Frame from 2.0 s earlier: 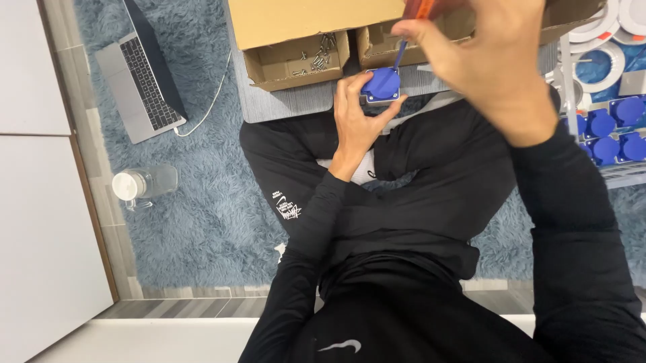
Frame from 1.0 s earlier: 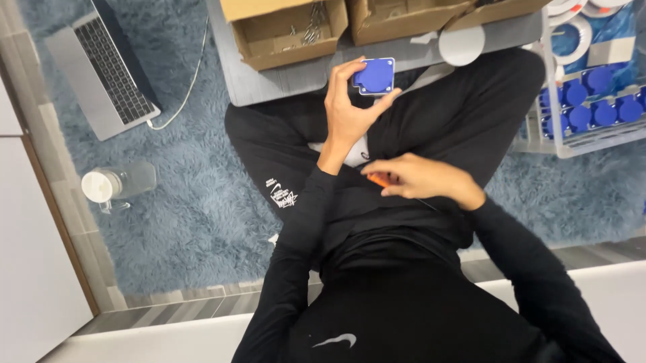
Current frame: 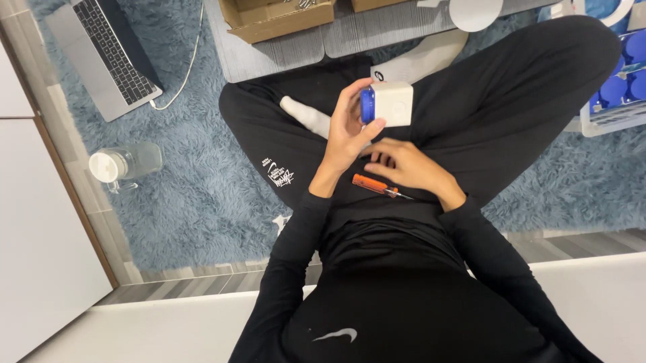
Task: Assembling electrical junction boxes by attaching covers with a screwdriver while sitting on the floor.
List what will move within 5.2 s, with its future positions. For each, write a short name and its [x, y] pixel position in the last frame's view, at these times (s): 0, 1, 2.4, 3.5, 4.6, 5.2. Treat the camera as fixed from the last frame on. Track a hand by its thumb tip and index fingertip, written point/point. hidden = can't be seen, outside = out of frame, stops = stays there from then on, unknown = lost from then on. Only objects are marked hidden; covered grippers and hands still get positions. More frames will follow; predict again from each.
assembled blue and white junction box: [387, 104] [396, 115] [391, 112] [388, 111] [389, 113] [394, 122]
left hand: [385, 120]/[370, 81] [398, 135]/[385, 88] [388, 124]/[380, 89] [389, 129]/[378, 90] [397, 131]/[382, 95] [381, 127]/[384, 100]
right hand: [372, 170]/[365, 154] [408, 126]/[408, 93] [396, 135]/[402, 85] [399, 134]/[398, 84] [410, 125]/[396, 83] [396, 141]/[393, 105]

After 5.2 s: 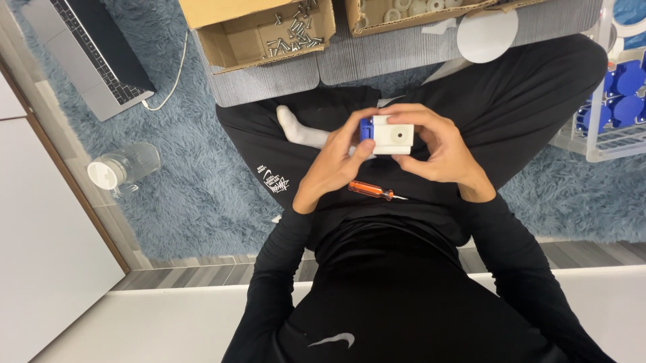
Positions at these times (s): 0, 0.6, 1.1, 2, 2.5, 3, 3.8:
assembled blue and white junction box: [387, 135] [384, 131] [377, 134] [376, 133] [378, 130] [375, 128] [386, 124]
left hand: [373, 142]/[378, 109] [385, 157]/[377, 107] [369, 136]/[374, 111] [376, 146]/[368, 106] [378, 149]/[368, 105] [380, 149]/[368, 108] [378, 157]/[369, 116]
right hand: [389, 156]/[386, 119] [395, 134]/[388, 101] [386, 157]/[383, 123] [386, 163]/[389, 106] [385, 147]/[388, 107] [395, 135]/[390, 94] [401, 129]/[395, 92]

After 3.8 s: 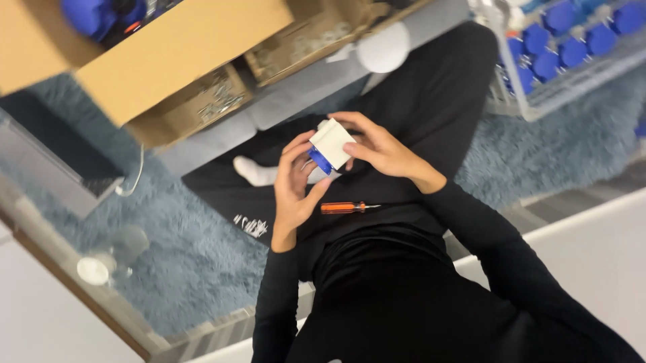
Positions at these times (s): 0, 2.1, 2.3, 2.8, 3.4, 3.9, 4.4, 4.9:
blue socket cover: hidden hidden hidden hidden [302, 125] [306, 104] [303, 103] [299, 101]
right hand: [346, 147]/[332, 115] [435, 44]/[446, 27] [434, 44]/[443, 28] [449, 32]/[454, 20] outside outside outside [403, 50]/[413, 41]

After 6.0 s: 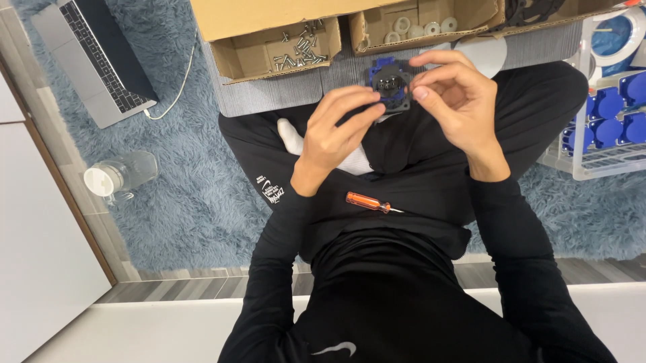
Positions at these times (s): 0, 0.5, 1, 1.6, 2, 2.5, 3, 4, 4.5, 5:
blue socket cover: [387, 81] [387, 81] [387, 81] [387, 81] [387, 81] [385, 83] [382, 85] [380, 87] [376, 84] [351, 125]
black rubber gasket: [394, 87] [388, 79] [386, 79] [387, 81] [388, 83] [385, 83] [382, 85] [380, 87] [376, 83] [350, 124]
left hand: [379, 113]/[382, 108] [374, 100]/[381, 90] [370, 104]/[378, 93] [374, 100]/[377, 95] [371, 106]/[374, 103] [384, 114]/[365, 104] [388, 107]/[375, 63] [391, 106]/[379, 60] [390, 99]/[375, 57] [363, 139]/[349, 98]
right hand: [415, 92]/[419, 85] [405, 92]/[406, 86] [404, 94]/[404, 89] [400, 95]/[403, 91] [403, 98]/[402, 98] [404, 100]/[401, 97] [401, 103]/[401, 101] [469, 0]/[473, 5] unknown

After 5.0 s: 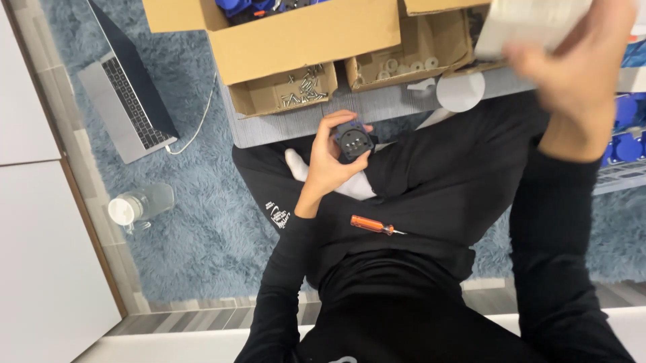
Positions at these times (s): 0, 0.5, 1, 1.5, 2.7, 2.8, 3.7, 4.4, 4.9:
blue socket cover: [353, 142] [333, 154] [352, 147] [380, 159] [374, 179] [373, 178] [364, 174] [361, 172] [357, 172]
black rubber gasket: [353, 143] [333, 154] [358, 147] hidden hidden hidden hidden hidden hidden
white junction box base: hidden [400, 144] [384, 148] [385, 160] [373, 156] [371, 156] [367, 155] [365, 154] [362, 153]
left hand: [366, 157]/[352, 120] [351, 171]/[333, 123] [362, 167]/[349, 124] [379, 172]/[385, 153] [385, 200]/[374, 133] [387, 197]/[371, 134] [375, 187]/[364, 145] [372, 185]/[362, 145] [368, 186]/[359, 143]

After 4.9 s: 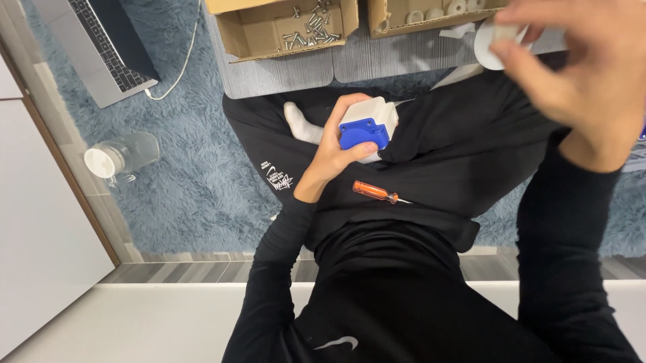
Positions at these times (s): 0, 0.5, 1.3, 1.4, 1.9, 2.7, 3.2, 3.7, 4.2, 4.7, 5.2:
orange-handled screwdriver: [380, 194] [380, 194] [380, 194] [380, 194] [380, 194] [380, 194] [380, 194] [365, 184] [430, 152] [447, 45] [361, 21]
blue socket cover: [363, 135] [362, 135] [371, 144] [373, 147] [386, 165] [385, 165] [385, 145] [381, 83] [382, 68] [388, 56] [385, 57]
white junction box base: [370, 113] [369, 113] [372, 121] [374, 123] [380, 142] [380, 141] [382, 119] [377, 62] [380, 66] [386, 59] [383, 60]
small white threaded plug: [504, 36] [414, 118] [401, 127] [402, 128] [401, 127] hidden hidden hidden hidden hidden hidden
left hand: [374, 151]/[367, 102] [379, 149]/[369, 99] [388, 160]/[374, 106] [389, 164]/[375, 107] [398, 171]/[378, 119] [399, 171]/[379, 117] [398, 155]/[387, 94] [398, 97]/[367, 55] [400, 91]/[369, 40] [399, 84]/[363, 36] [397, 83]/[359, 39]
right hand: [490, 39]/[508, 15] [410, 124]/[421, 111] [404, 129]/[402, 120] [404, 130]/[403, 121] [405, 126]/[398, 120] [409, 121]/[395, 137] [412, 128]/[400, 156] [365, 193]/[364, 178] [416, 169]/[420, 144] [473, 49]/[507, 15] [368, 31]/[403, 8]

